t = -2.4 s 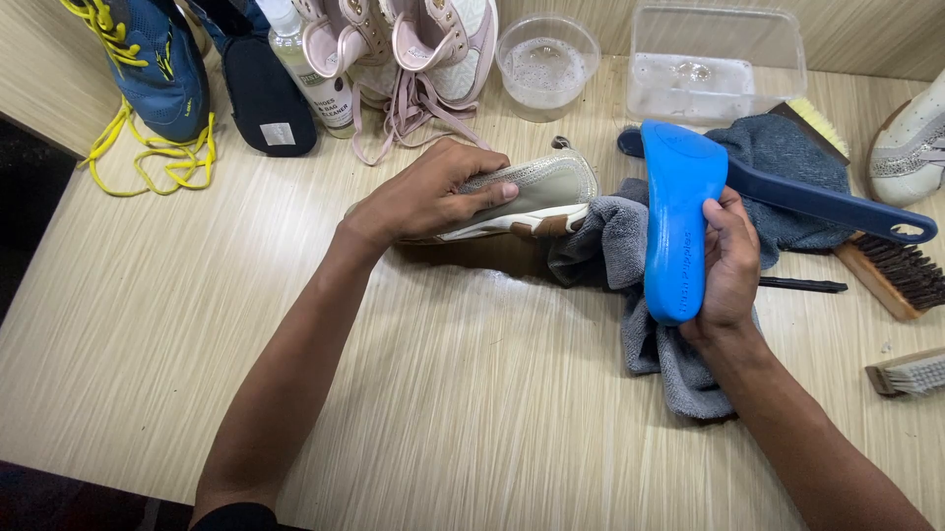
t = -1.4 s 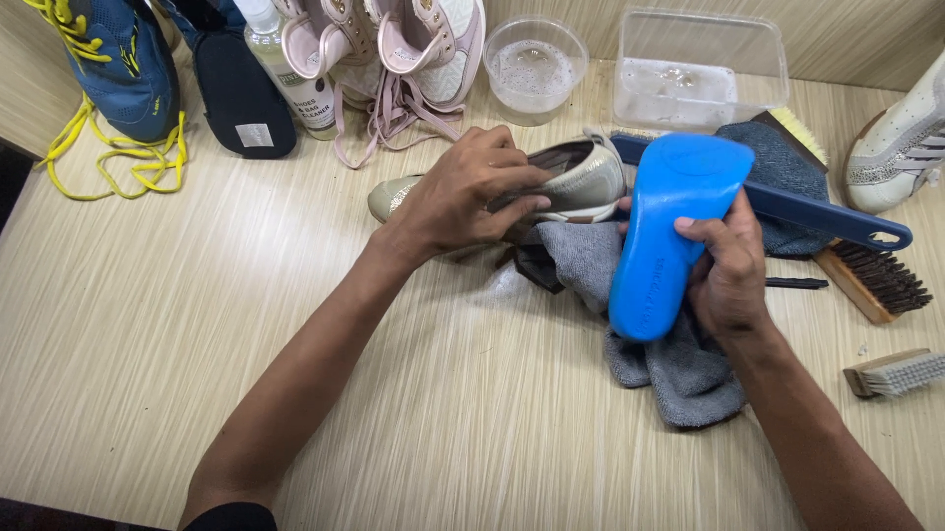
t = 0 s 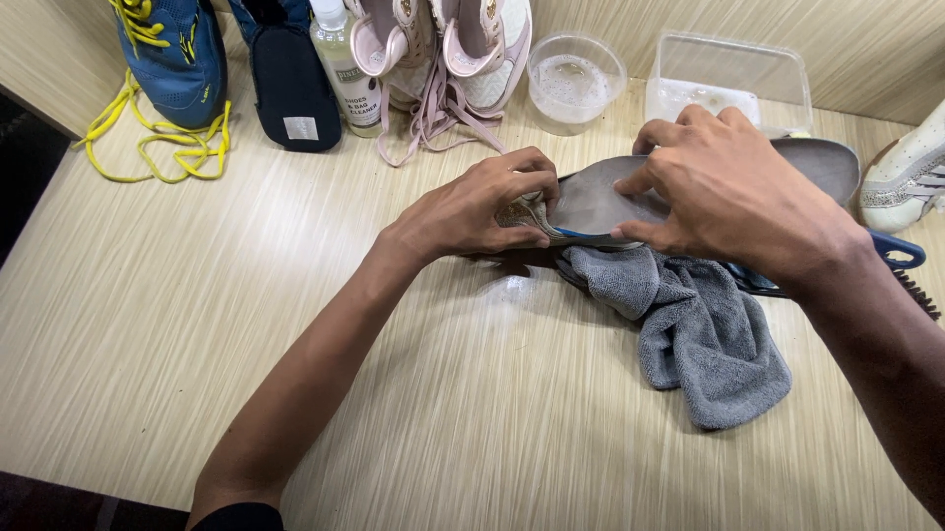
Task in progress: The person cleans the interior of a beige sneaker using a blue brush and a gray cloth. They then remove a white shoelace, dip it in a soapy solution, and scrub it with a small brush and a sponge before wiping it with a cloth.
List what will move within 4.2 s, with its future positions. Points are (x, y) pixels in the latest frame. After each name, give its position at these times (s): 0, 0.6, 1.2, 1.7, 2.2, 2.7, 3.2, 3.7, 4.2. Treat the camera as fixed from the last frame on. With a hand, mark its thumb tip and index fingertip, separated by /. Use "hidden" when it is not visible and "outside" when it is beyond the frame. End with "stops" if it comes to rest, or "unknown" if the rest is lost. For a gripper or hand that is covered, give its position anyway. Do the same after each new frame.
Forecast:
beige sneaker: (524, 218) (529, 218) (532, 218) (535, 217) (557, 220) (544, 216) (549, 217) (572, 158) (578, 189)
blue and gray insole: (701, 189) (672, 194) (598, 199) (587, 199) (589, 212) (587, 206) (590, 211) (581, 143) (593, 167)
left hand: (553, 244)/(548, 217) (552, 249)/(554, 209) (557, 252)/(554, 214) (553, 249)/(551, 207) (557, 246)/(548, 223) (559, 239)/(554, 215) (554, 252)/(561, 210) (606, 216)/(550, 100) (616, 240)/(569, 120)
right hand: (614, 240)/(620, 202) (573, 226)/(588, 223) (624, 234)/(610, 214) (573, 221)/(570, 207) (605, 187)/(603, 181) (645, 170)/(636, 126) (656, 197)/(639, 176) (642, 144)/(691, 75) (642, 146)/(669, 106)

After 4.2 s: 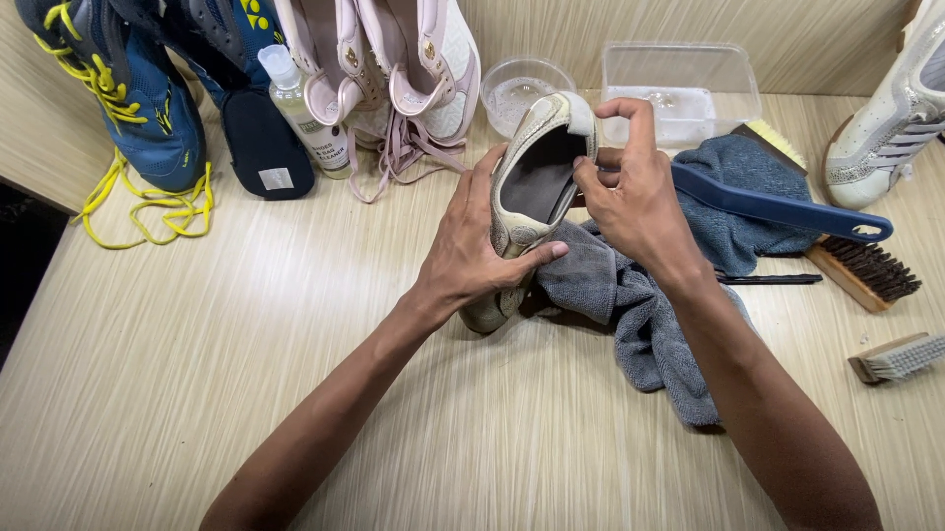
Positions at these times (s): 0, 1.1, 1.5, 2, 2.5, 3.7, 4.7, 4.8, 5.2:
beige sneaker: (524, 207) (494, 249) (499, 255) (498, 253) (487, 261) (616, 91) (833, 62) (831, 61) (817, 62)
blue and gray insole: (534, 184) (496, 216) (497, 222) (493, 207) (502, 208) (720, 11) (915, 24) (917, 21) (908, 19)
left hand: (564, 251)/(505, 144) (481, 183)/(454, 148) (477, 158)/(458, 152) (441, 167)/(463, 160) (420, 165)/(449, 159) (523, 137)/(520, 112) (524, 159)/(527, 127) (530, 154)/(527, 135) (539, 149)/(530, 141)
right hand: (578, 159)/(598, 119) (522, 188)/(513, 178) (496, 186)/(504, 175) (482, 193)/(487, 171) (524, 200)/(527, 163) (610, 77)/(666, 67) (861, 16)/outside (872, 8)/outside (822, 42)/(866, 10)

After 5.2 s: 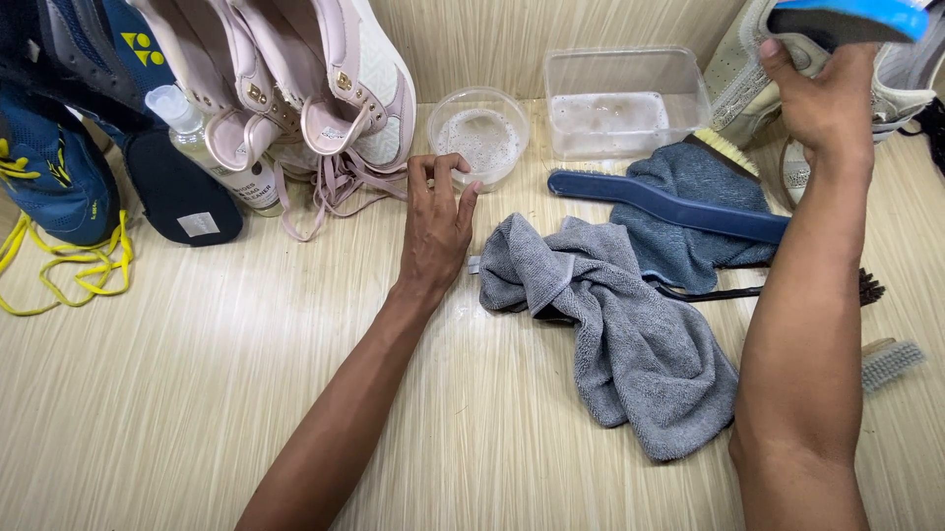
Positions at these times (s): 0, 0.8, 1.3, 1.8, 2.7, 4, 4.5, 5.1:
beige sneaker: (760, 66) (758, 106) stops
blue and gray insole: (849, 18) (825, 61) stops
white shoelace: hidden hidden hidden (459, 92) (492, 100) (566, 55) (637, 136) (609, 55)
left hand: (477, 179)/(468, 170) (446, 178)/(446, 158) (435, 172)/(436, 141) (454, 162)/(416, 119) (476, 91)/(494, 90) (478, 88)/(475, 106) (529, 147)/(531, 125) (533, 122)/(521, 178)
right hand: (766, 40)/(806, 6) (557, 101)/(555, 69) (485, 167)/(467, 140) (469, 112)/(460, 98) (510, 85)/(509, 73) outside outside outside

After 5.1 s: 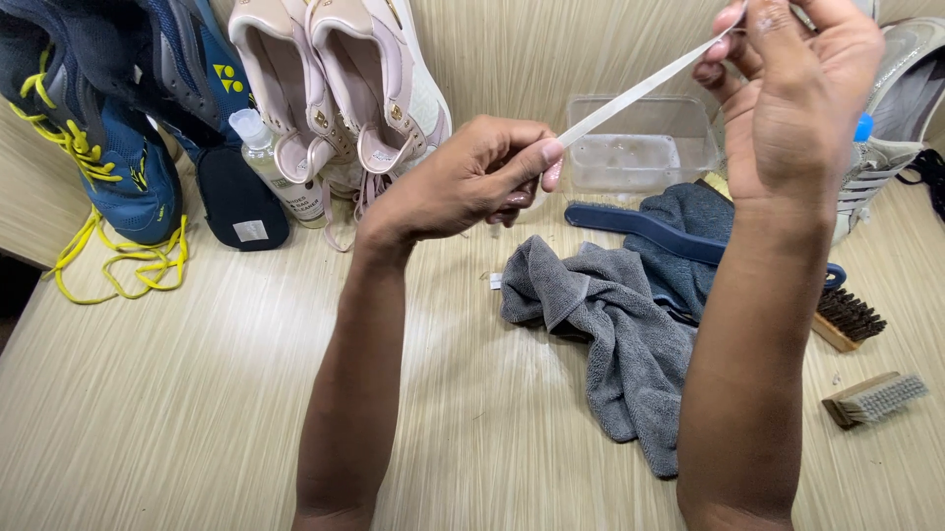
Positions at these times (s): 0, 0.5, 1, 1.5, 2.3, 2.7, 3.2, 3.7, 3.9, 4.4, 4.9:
white shoelace: (628, 99) (530, 123) (524, 121) (547, 152) (582, 210) (495, 286) (534, 264) (546, 269) (545, 271) (532, 287) (496, 312)
gray cloth: (617, 327) (617, 327) (610, 344) (602, 394) (778, 394) stops
long blue brush: (694, 240) (694, 240) (694, 240) (694, 240) (694, 240) (694, 240) (694, 240) (697, 241) (678, 250) (655, 249) (655, 249)
dark block brush with yellow bristles: (716, 184) (716, 184) (716, 184) (716, 184) (716, 184) (716, 184) (716, 184) (716, 184) (716, 184) (723, 195) (731, 196)
wooden brush with dark bristles: (848, 319) (848, 319) (848, 319) (848, 319) (848, 319) (848, 319) (848, 319) (815, 293) (815, 301) (785, 303) (785, 303)
left hand: (564, 147)/(550, 194) (478, 57)/(520, 94) (549, 107)/(544, 29) (583, 109)/(585, 76) (553, 180)/(534, 193) (454, 286)/(422, 321) (515, 289)/(521, 266) (493, 286)/(516, 275) (497, 287)/(517, 277) (491, 300)/(510, 295) (446, 325)/(474, 304)
right hand: (745, 2)/(750, 11) (631, 176)/(630, 181) (535, 316)/(528, 241) (482, 393)/(471, 359) (600, 268)/(568, 261) (594, 276)/(601, 285) (658, 259)/(680, 269) (805, 318)/(835, 287) (790, 303)/(817, 286) (718, 220)/(750, 188) (721, 217)/(762, 184)

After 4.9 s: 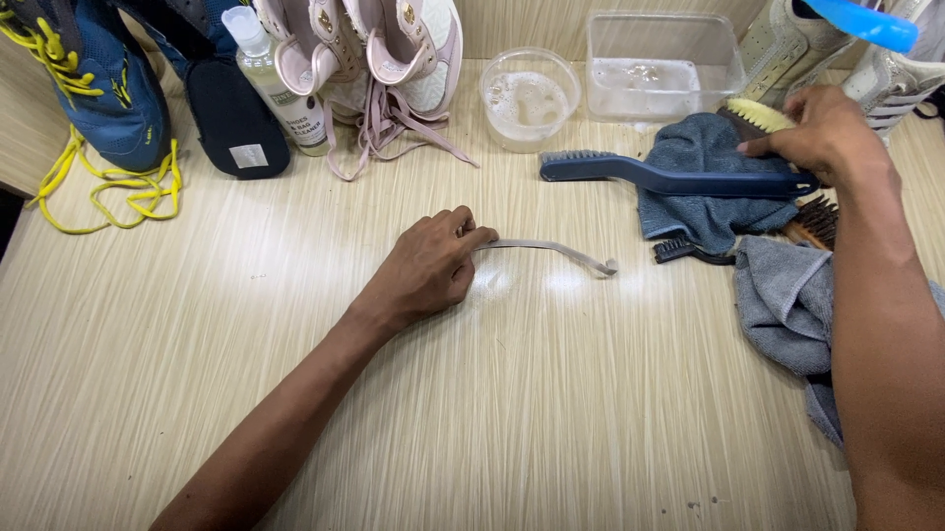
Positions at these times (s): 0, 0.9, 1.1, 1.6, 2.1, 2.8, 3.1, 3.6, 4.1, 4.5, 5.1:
white shoelace: (514, 243) (494, 253) (509, 239) (517, 269) (513, 263) (517, 271) (518, 264) (522, 263) (517, 263) (517, 259) (513, 256)
dark block brush with yellow bristles: (760, 122) (524, 213) (564, 179) (564, 192) (554, 216) (554, 204) (567, 185) (600, 178) (567, 205) (574, 201) (565, 197)
left hand: (463, 257)/(491, 236) (490, 253)/(495, 254) (497, 256)/(501, 257) (501, 273)/(506, 274) (506, 271)/(509, 273) (499, 280)/(507, 278) (494, 281)/(504, 282) (494, 279)/(505, 279) (496, 277)/(507, 275) (495, 274)/(502, 275) (496, 274)/(499, 278)
right hand: (740, 152)/(784, 118) (503, 254)/(508, 219) (540, 214)/(552, 180) (546, 230)/(555, 195) (531, 259)/(544, 218) (526, 250)/(549, 202) (539, 221)/(549, 184) (570, 211)/(589, 167) (534, 250)/(554, 192) (541, 242)/(564, 185) (532, 227)/(547, 174)

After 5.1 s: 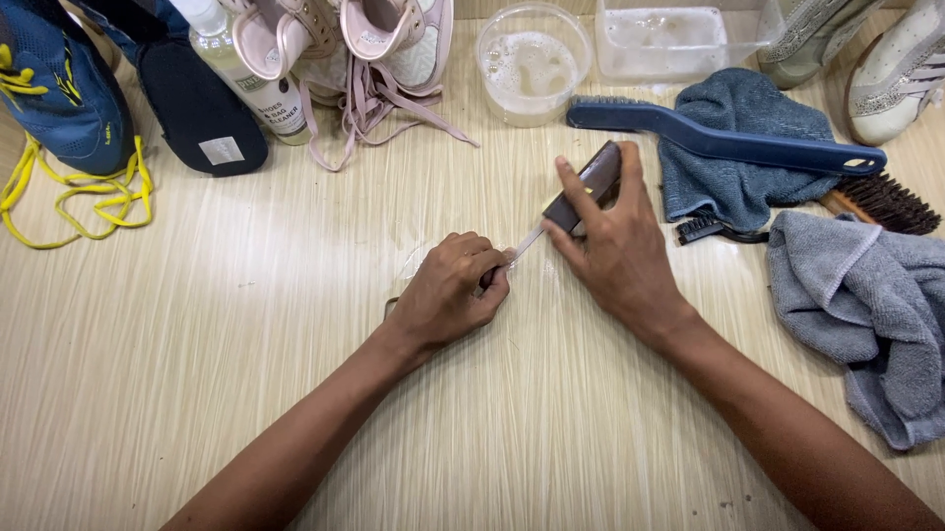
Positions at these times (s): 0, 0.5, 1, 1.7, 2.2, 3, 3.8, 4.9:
white shoelace: (521, 248) (530, 242) (509, 258) (514, 253) (516, 233) (538, 288) (599, 213) (532, 212)
gray cloth: (864, 310) (864, 310) (864, 310) (938, 321) (875, 321) (856, 350) (785, 363) (785, 363)
dark blue cloth: (738, 148) (738, 148) (738, 148) (738, 148) (727, 154) (647, 226) (656, 245) (656, 245)
long blue brush: (723, 143) (723, 143) (723, 143) (723, 143) (686, 176) (579, 266) (802, 148) (818, 115)
dark block brush with yellow bristles: (583, 187) (623, 167) (551, 224) (811, 275) (656, 254) (625, 283) (814, 183) (725, 137)
thin black brush: (727, 232) (727, 232) (727, 232) (727, 232) (687, 281) (620, 365) (636, 349) (636, 349)
left hand: (503, 269)/(506, 272) (506, 267)/(511, 269) (506, 269)/(515, 266) (495, 225)/(510, 231) (498, 206)/(524, 206) (546, 241)/(563, 208) (627, 215)/(609, 206) (529, 217)/(528, 235)
right hand: (541, 215)/(556, 154) (577, 191)/(603, 131) (511, 263)/(522, 192) (751, 269)/(800, 242) (622, 250)/(663, 264) (588, 319)/(596, 252) (755, 207)/(802, 181) (645, 152)/(725, 102)

